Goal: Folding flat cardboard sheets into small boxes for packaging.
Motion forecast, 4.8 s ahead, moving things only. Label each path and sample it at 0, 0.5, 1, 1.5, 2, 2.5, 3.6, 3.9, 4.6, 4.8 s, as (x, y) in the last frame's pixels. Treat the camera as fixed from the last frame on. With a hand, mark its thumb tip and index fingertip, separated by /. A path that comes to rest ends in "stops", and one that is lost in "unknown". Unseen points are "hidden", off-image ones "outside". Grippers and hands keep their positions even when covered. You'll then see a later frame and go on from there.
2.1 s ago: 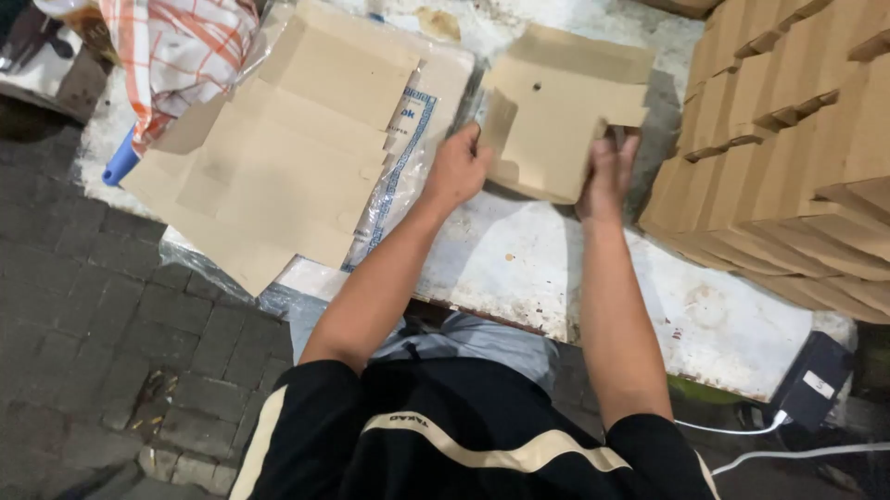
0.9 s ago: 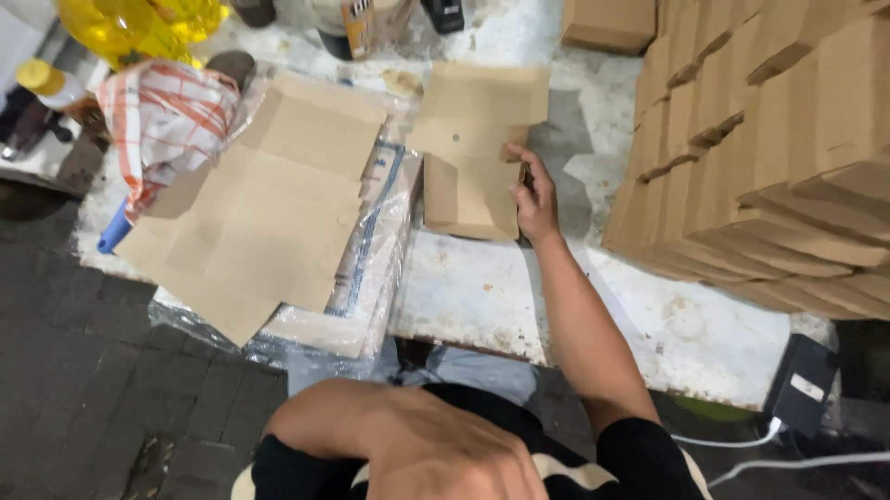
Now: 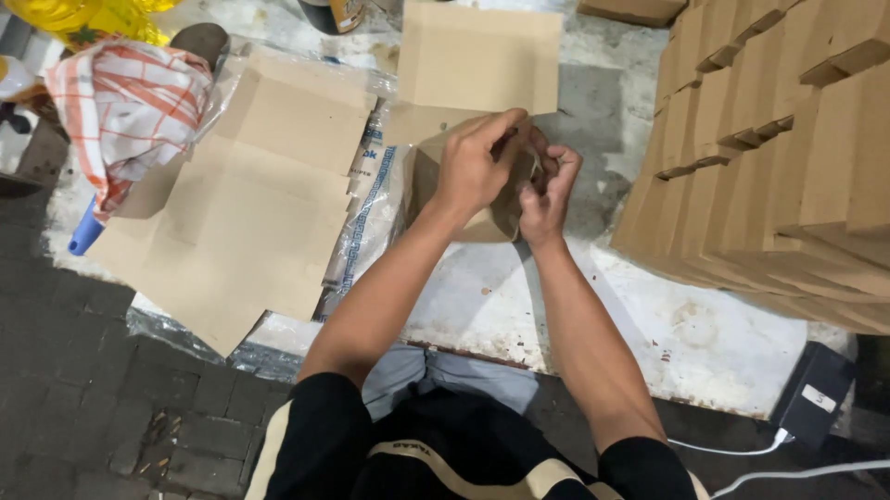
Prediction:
brown cardboard box: (470, 122) (476, 133) (470, 135) (468, 131) (535, 119) (532, 107) (557, 150) (561, 155) (516, 139) (515, 153)
left hand: (522, 135)/(526, 115) (517, 162)/(519, 163) (511, 158)/(516, 154) (514, 168)/(519, 161) (492, 133)/(466, 87) (515, 151)/(519, 146) (522, 160)/(522, 157) (526, 166)/(529, 161) (456, 124)/(451, 91) (462, 127)/(461, 115)
right hand: (522, 182)/(552, 150) (528, 160)/(530, 177) (537, 146)/(525, 151) (513, 153)/(524, 147) (586, 140)/(574, 129) (544, 151)/(545, 159) (568, 166)/(560, 144) (570, 164)/(568, 144) (587, 158)/(596, 145) (601, 147)/(584, 139)

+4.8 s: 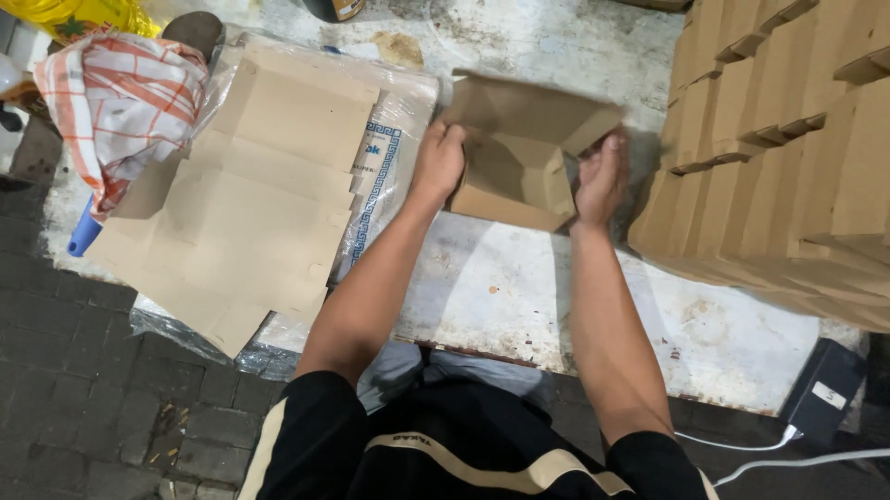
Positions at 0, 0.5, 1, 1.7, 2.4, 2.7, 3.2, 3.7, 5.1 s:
brown cardboard box: (521, 150) (523, 155) (490, 149) (471, 142) (478, 139) (481, 139) (482, 140) (489, 135) (555, 118)
left hand: (467, 124)/(466, 110) (478, 118)/(484, 116) (537, 179)/(521, 169) (521, 159)/(521, 165) (525, 161)/(524, 162) (526, 164)/(525, 162) (531, 167)/(534, 161) (527, 174)/(547, 150) (521, 153)/(523, 155)
right hand: (611, 142)/(593, 134) (574, 143)/(576, 155) (548, 164)/(561, 156) (544, 167)/(546, 162) (547, 170)/(545, 169) (544, 172)/(543, 169) (542, 171)/(541, 167) (542, 166)/(564, 163) (549, 156)/(547, 158)

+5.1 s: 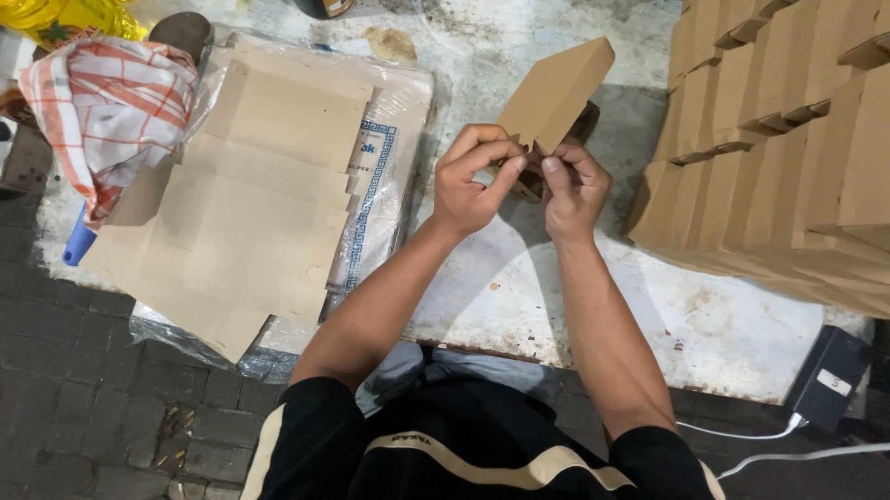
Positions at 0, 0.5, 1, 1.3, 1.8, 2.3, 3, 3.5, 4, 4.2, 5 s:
brown cardboard box: (553, 114) (556, 115) (557, 120) (551, 113) (522, 120) (513, 108) (539, 119) outside outside outside outside
brown cardboard box blank: (263, 181) (263, 181) (263, 181) (263, 181) (263, 181) (263, 181) (263, 181) (263, 181) (263, 181) (263, 181) (226, 231)
left hand: (520, 152)/(521, 153) (521, 153)/(520, 156) (524, 154)/(528, 160) (527, 154)/(529, 159) (451, 115)/(453, 92) (456, 116)/(461, 93) (526, 160)/(527, 145) (542, 62)/outside outside outside (203, 239)/(208, 247)
right hand: (549, 153)/(546, 155) (537, 157)/(543, 153) (536, 160)/(539, 152) (543, 159)/(539, 154) (589, 145)/(616, 124) (571, 137)/(592, 108) (522, 165)/(560, 104) (527, 156)/(533, 134) (501, 191)/(510, 192) (501, 185)/(495, 182) (489, 185)/(482, 185)

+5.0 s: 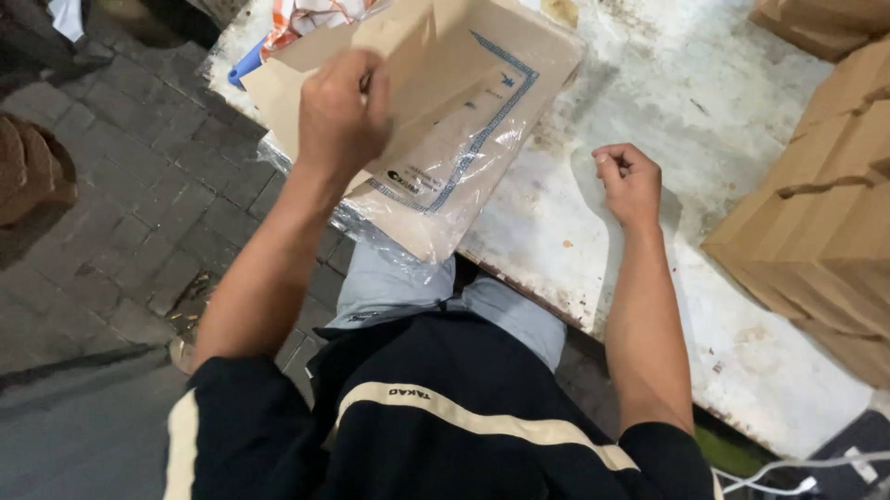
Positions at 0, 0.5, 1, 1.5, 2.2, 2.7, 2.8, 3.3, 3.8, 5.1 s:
brown cardboard box blank: (403, 76) (583, 99) (616, 84) (625, 57) (618, 63) (623, 69) (622, 70) (655, 95) (648, 71) (664, 99)
left hand: (388, 71)/(388, 80) (611, 215)/(621, 173) (578, 163)/(576, 160) (617, 162)/(620, 159) (607, 161)/(615, 149) (609, 155)/(611, 151) (614, 159)/(617, 146) (598, 121)/(576, 129) (589, 103)/(597, 95) (609, 151)/(613, 119)
right hand: (605, 154)/(598, 152) (613, 162)/(609, 152) (632, 158)/(639, 148) (626, 160)/(652, 142) (631, 153)/(632, 159) (602, 164)/(617, 165) (604, 168)/(627, 162) (698, 167)/(712, 163) (615, 161)/(617, 163) (621, 168)/(623, 155)

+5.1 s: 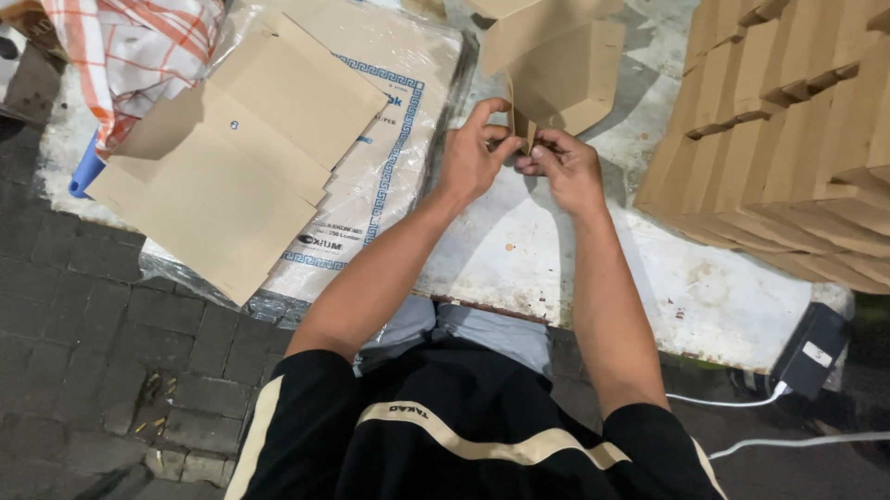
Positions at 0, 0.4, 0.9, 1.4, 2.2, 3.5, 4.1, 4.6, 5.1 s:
brown cardboard box blank: (553, 67) (556, 67) (567, 64) (563, 97) (488, 97) (476, 98) (548, 101) (557, 98) (585, 146)
left hand: (517, 140)/(510, 107) (520, 139)/(516, 109) (523, 142)/(506, 140) (487, 136)/(476, 129) (530, 107)/(538, 101) (534, 141)/(538, 137) (496, 104)/(479, 69) (539, 146)/(535, 152) (533, 143)/(533, 141)
right hand: (535, 148)/(532, 133) (527, 149)/(526, 131) (524, 154)/(522, 130) (611, 121)/(613, 122) (543, 134)/(546, 131) (525, 138)/(547, 118) (602, 122)/(628, 119) (565, 141)/(570, 136) (580, 152)/(571, 133)

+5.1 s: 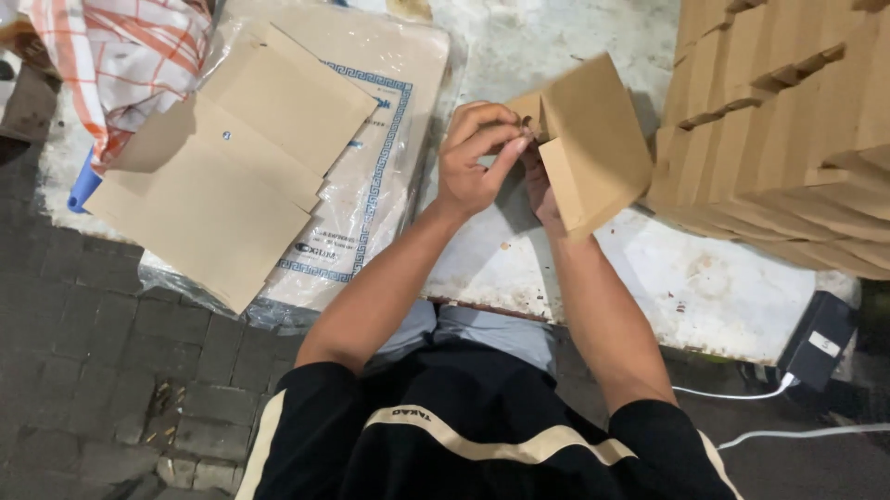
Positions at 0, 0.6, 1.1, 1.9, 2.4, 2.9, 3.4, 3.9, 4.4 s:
brown cardboard box blank: (577, 139) (575, 146) (526, 131) (541, 116) (486, 119) (485, 115) (485, 120) (485, 120) (489, 114)
left hand: (523, 137)/(522, 135) (529, 147)/(531, 140) (449, 111)/(470, 88) (488, 109)/(479, 75) (555, 178)/(517, 150) (521, 136)/(524, 138) (533, 151)/(524, 160) (534, 155)/(528, 164) (532, 158)/(547, 157)
right hand: (574, 146)/(565, 126) (603, 139)/(609, 120) (622, 119)/(641, 95) (556, 134)/(609, 110) (526, 186)/(549, 141) (554, 148)/(560, 141) (549, 154)/(550, 156) (543, 155)/(543, 152) (539, 149)/(560, 139)

